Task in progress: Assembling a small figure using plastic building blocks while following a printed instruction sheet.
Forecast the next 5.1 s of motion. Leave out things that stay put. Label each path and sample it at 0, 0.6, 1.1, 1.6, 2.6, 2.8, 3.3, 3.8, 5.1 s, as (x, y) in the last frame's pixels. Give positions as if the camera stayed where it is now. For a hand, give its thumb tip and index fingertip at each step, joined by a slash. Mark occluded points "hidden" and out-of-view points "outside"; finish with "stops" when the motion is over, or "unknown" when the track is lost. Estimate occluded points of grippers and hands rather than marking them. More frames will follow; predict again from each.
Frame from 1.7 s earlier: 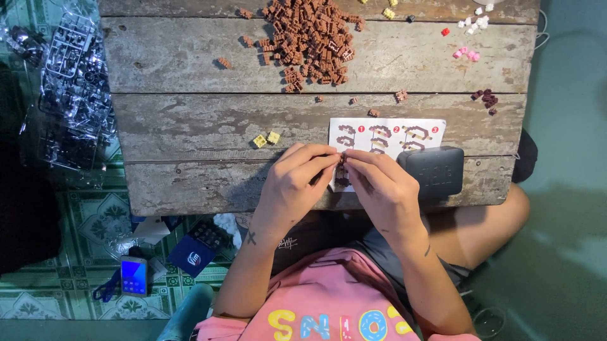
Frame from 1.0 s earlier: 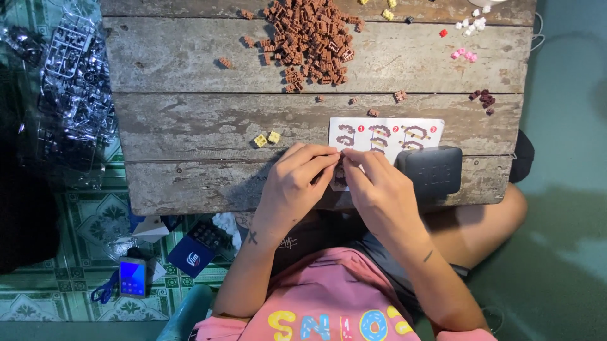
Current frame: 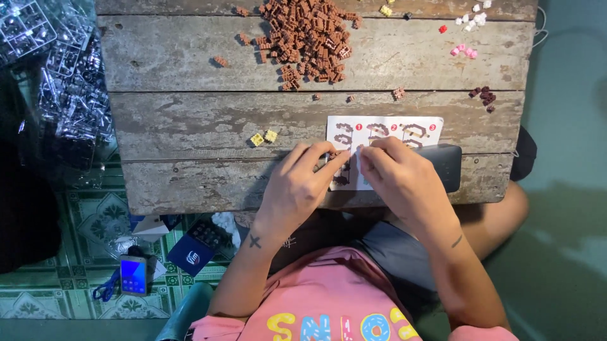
square brown brick: (398, 94) (398, 94) (398, 94) (398, 94) (367, 141) (357, 150) (354, 150) (353, 151) hidden
left hand: (332, 163)/(346, 154) (334, 163)/(342, 156) (334, 164)/(342, 157) (335, 159)/(340, 152) stops
right hand: (369, 157)/(367, 153) (357, 163)/(358, 158) (356, 164)/(355, 158) (399, 124)/(393, 123) (372, 152)/(368, 151) (366, 153)/(363, 152) (363, 156)/(357, 151) (363, 157)/(356, 151) (375, 185)/(348, 150)

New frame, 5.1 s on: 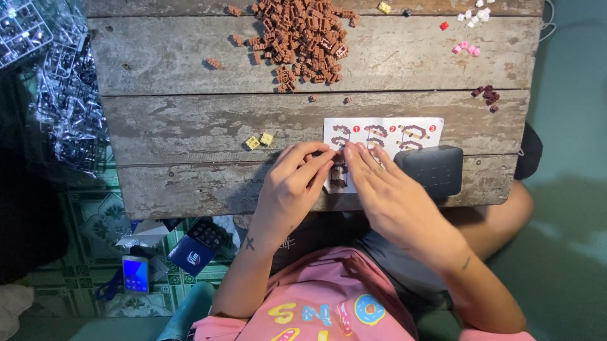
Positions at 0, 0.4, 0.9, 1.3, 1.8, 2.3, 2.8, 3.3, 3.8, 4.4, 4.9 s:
brown block strip: (338, 157) (341, 154) (339, 153) (341, 158) (377, 220) stops
left hand: (328, 161)/(333, 153) (330, 160)/(333, 152) (329, 160)/(332, 151) (333, 165)/(334, 148) (276, 102)/(283, 87) (303, 62)/(306, 58) (325, 35)/(328, 16) (329, 35)/(332, 22) (328, 36)/(333, 20) (330, 37)/(332, 20) (327, 36)/(336, 13)
right hand: (374, 189)/(346, 154) (382, 183)/(352, 158) (377, 177)/(351, 157) (362, 161)/(358, 155) (329, 70)/(335, 56) (329, 53)/(324, 38) (352, 30)/(352, 20) (340, 39)/(345, 26) (342, 38)/(347, 22) (337, 38)/(347, 26) (336, 38)/(357, 25)

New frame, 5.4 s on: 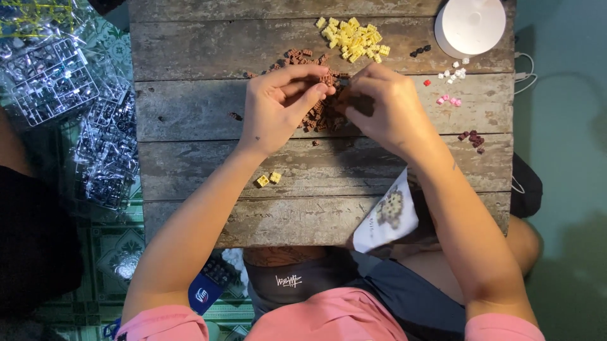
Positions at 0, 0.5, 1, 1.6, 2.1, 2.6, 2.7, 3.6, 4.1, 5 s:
brown block assembly: (328, 81) (333, 85) (338, 89) (336, 92) (336, 91) (335, 90) (327, 79) (326, 81) (328, 82) (334, 86)
left hand: (324, 89)/(327, 73) (328, 94)/(330, 78) (332, 100)/(333, 83) (334, 102)/(336, 86) (333, 101)/(338, 85) (330, 94)/(335, 81) (319, 85)/(325, 76) (324, 89)/(328, 76) (327, 90)/(327, 76) (329, 93)/(330, 81)
right hand: (343, 107)/(344, 98) (343, 98)/(347, 75) (342, 91)/(346, 82) (337, 95)/(345, 87) (338, 96)/(347, 87) (335, 101)/(348, 88) (339, 101)/(338, 98) (350, 101)/(336, 98) (347, 86)/(345, 74) (341, 88)/(342, 79)

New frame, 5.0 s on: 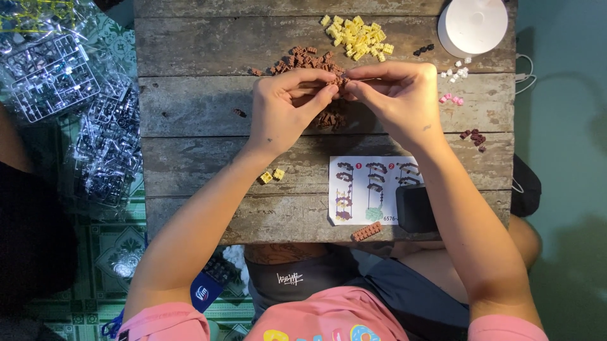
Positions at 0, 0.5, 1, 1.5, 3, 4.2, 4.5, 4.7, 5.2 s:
brown block assembly: (340, 83) (341, 83) (341, 83) (342, 84) (340, 82) (333, 74) (331, 73) (332, 73) (333, 77)
left hand: (334, 90)/(336, 77) (336, 89)/(337, 79) (336, 92)/(338, 79) (337, 94)/(339, 80) (336, 90)/(337, 78) (325, 79)/(332, 69) (329, 80)/(332, 68) stops

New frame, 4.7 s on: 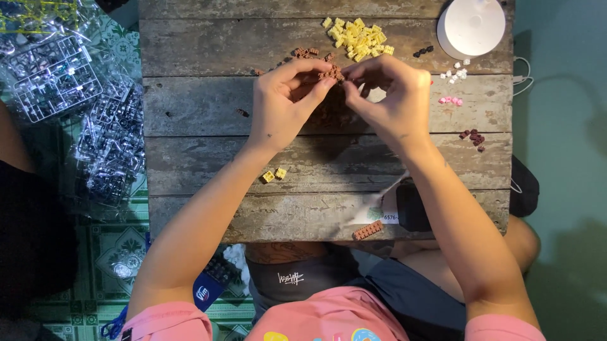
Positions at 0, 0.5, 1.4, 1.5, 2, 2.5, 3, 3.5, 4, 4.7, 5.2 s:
brown block assembly: (333, 73) (334, 77) (338, 81) (338, 81) (341, 83) (339, 80) (341, 80) (340, 84) (345, 87) (372, 71) (407, 176)
left hand: (332, 82)/(332, 70) (332, 85)/(334, 74) (335, 90)/(334, 80) (335, 90)/(334, 80) (338, 93)/(337, 83) (335, 89)/(336, 77) (335, 89)/(336, 77) (335, 91)/(337, 81) (341, 95)/(341, 89) (361, 223)/(353, 215) (354, 233)/(354, 226)
right hand: (346, 84)/(349, 77) (340, 81)/(349, 72) (340, 79)/(349, 76) (339, 80)/(350, 76) (340, 84)/(349, 78) (344, 83)/(349, 75) (341, 83)/(347, 74) (340, 84)/(346, 78) (342, 89)/(353, 84) (378, 72)/(385, 62) (406, 185)/(402, 181)

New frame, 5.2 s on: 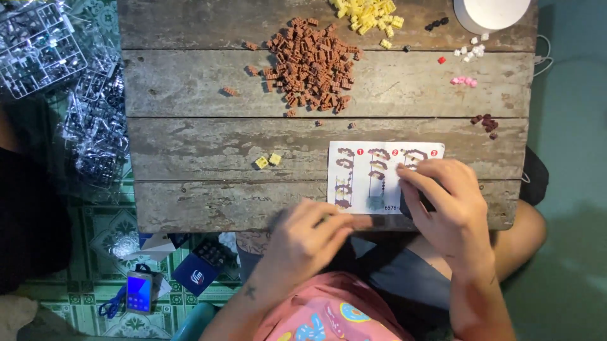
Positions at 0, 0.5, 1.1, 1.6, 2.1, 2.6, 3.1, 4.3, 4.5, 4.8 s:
brown block strip: (357, 222) (333, 197) (331, 198) (328, 194) stops
brown block assembly: (408, 168) (416, 150) (368, 195) (367, 193) (355, 195) (338, 193) stops
black portable speaker: (417, 197) (427, 179) (440, 175) stops
left hand: (349, 227)/(349, 220) (324, 197)/(329, 188) (342, 207)/(326, 189) (327, 205)/(324, 194) stops
right hand: (406, 177)/(402, 173) (419, 154)/(413, 155) (367, 204)/(362, 202) (374, 210)/(364, 198) (359, 204)/(352, 193) (344, 202)/(339, 189) (342, 202)/(337, 188) (338, 203)/(330, 189) (338, 199)/(334, 186) (340, 198)/(332, 186)

